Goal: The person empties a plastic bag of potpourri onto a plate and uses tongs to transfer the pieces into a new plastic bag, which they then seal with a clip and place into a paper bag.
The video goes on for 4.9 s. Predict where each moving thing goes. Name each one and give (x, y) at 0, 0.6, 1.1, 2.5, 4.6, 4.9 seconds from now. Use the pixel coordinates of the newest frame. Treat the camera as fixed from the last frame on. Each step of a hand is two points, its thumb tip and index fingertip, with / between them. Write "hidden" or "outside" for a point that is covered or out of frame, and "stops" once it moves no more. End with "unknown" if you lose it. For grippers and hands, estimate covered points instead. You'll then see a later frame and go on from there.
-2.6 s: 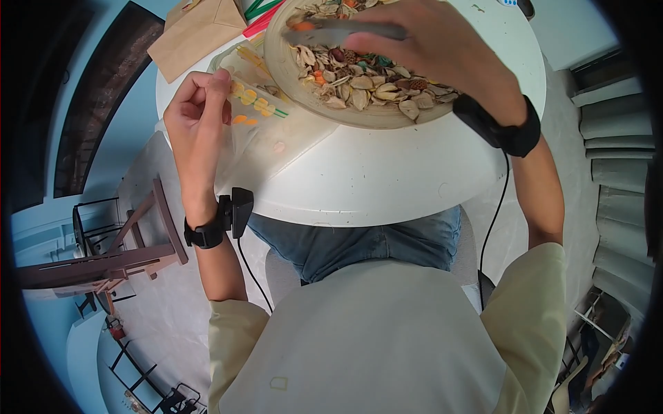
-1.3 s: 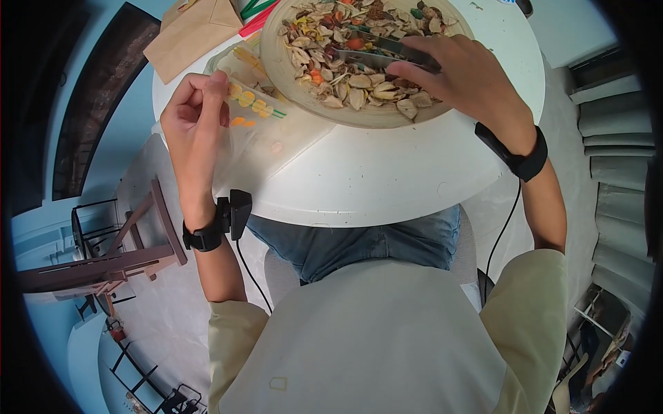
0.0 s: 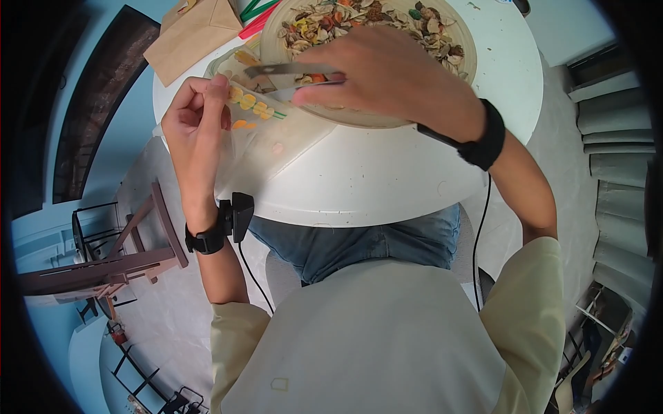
metal tongs: (295, 80) (395, 2) (406, 33) (404, 10) (419, 84) (411, 74)
right hand: (309, 93)/(319, 64) (394, 29)/(400, 9) (408, 48)/(416, 26) (395, 28)/(418, 13) (431, 105)/(435, 78) (426, 95)/(431, 67)

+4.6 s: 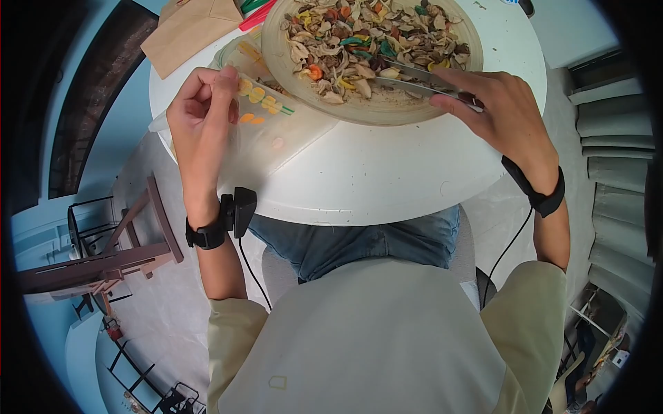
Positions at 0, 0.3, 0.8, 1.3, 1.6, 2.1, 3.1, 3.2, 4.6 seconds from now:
metal tongs: (427, 82) (419, 71) (326, 52) (375, 8) (412, 24) (387, 64) (358, 48) (332, 58) (399, 28)
right hand: (438, 104)/(443, 76) (435, 93)/(440, 65) (334, 75)/(339, 37) (379, 50)/(387, 12) (417, 51)/(430, 33) (401, 87)/(419, 60) (367, 67)/(378, 49) (344, 77)/(356, 56) (408, 39)/(418, 20)

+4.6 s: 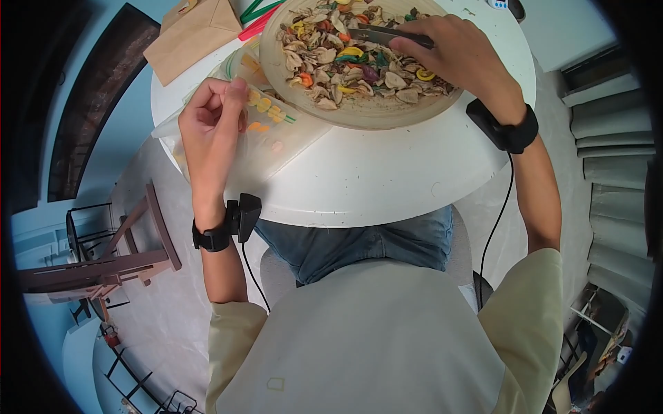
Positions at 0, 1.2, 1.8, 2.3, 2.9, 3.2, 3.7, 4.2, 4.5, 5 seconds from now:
metal tongs: (388, 36) (454, 64) (436, 82) (436, 72) (348, 61) (327, 65) (403, 85) (397, 72) (400, 62) (318, 92)
right hand: (397, 47)/(407, 29) (460, 80)/(476, 69) (446, 101)/(461, 77) (445, 86)/(453, 72) (363, 71)/(361, 48) (331, 91)/(340, 58) (416, 103)/(430, 75) (408, 86)/(415, 67) (412, 77)/(415, 61) (331, 111)/(341, 78)

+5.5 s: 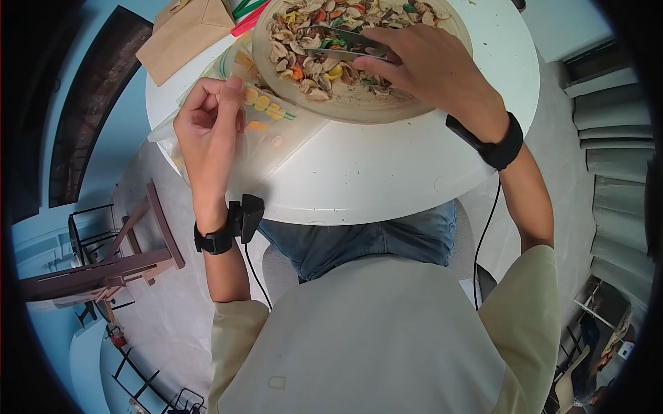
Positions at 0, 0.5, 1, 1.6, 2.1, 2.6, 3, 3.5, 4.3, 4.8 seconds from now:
metal tongs: (352, 46) (361, 42) (303, 82) (349, 50) (362, 39) (300, 79) (311, 50) (344, 48) (309, 62) (362, 58)
right hand: (361, 65)/(375, 36) (369, 61)/(381, 34) (319, 95)/(323, 62) (362, 68)/(376, 42) (373, 62)/(381, 32) (307, 97)/(316, 60) (320, 66)/(339, 31) (352, 61)/(365, 37) (322, 79)/(338, 50) (376, 78)/(392, 49)

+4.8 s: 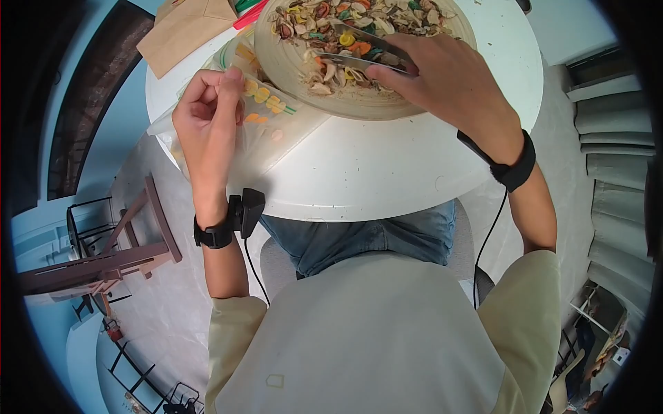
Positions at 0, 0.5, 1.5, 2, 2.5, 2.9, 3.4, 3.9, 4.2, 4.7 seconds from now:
metal tongs: (368, 53) (373, 53) (371, 46) (323, 56) outside (410, 31) (412, 40) (418, 45) (439, 53) (431, 39)
right hand: (382, 73)/(398, 45) (383, 64)/(396, 40) (384, 64)/(395, 39) (331, 75)/(340, 43) (397, 29)/(405, 9) (416, 47)/(429, 34) (422, 60)/(440, 34) (428, 64)/(444, 36) (448, 69)/(464, 48) (439, 54)/(447, 38)

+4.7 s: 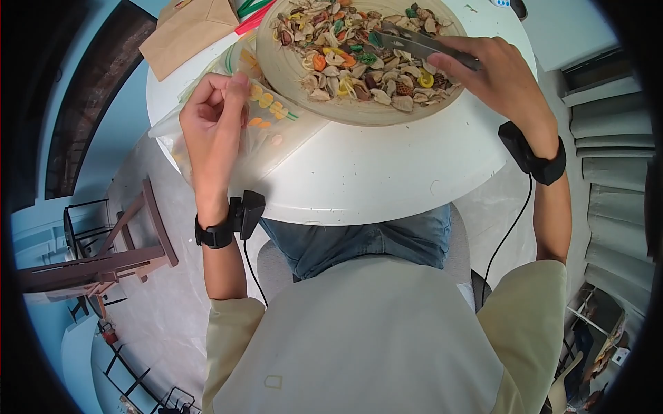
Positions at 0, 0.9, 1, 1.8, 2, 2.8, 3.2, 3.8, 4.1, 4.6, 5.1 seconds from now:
metal tongs: (428, 47) (369, 33) (417, 36) (440, 42) (438, 45) (386, 43) (329, 51) (427, 59) (424, 55) (408, 55) (395, 43)
right hand: (434, 61)/(443, 45) (381, 59)/(395, 31) (427, 55)/(438, 31) (451, 59)/(453, 43) (448, 64)/(457, 45) (395, 62)/(395, 39) (337, 79)/(353, 48) (435, 78)/(448, 54) (434, 67)/(437, 46) (416, 71)/(427, 50) (407, 57)/(406, 34)

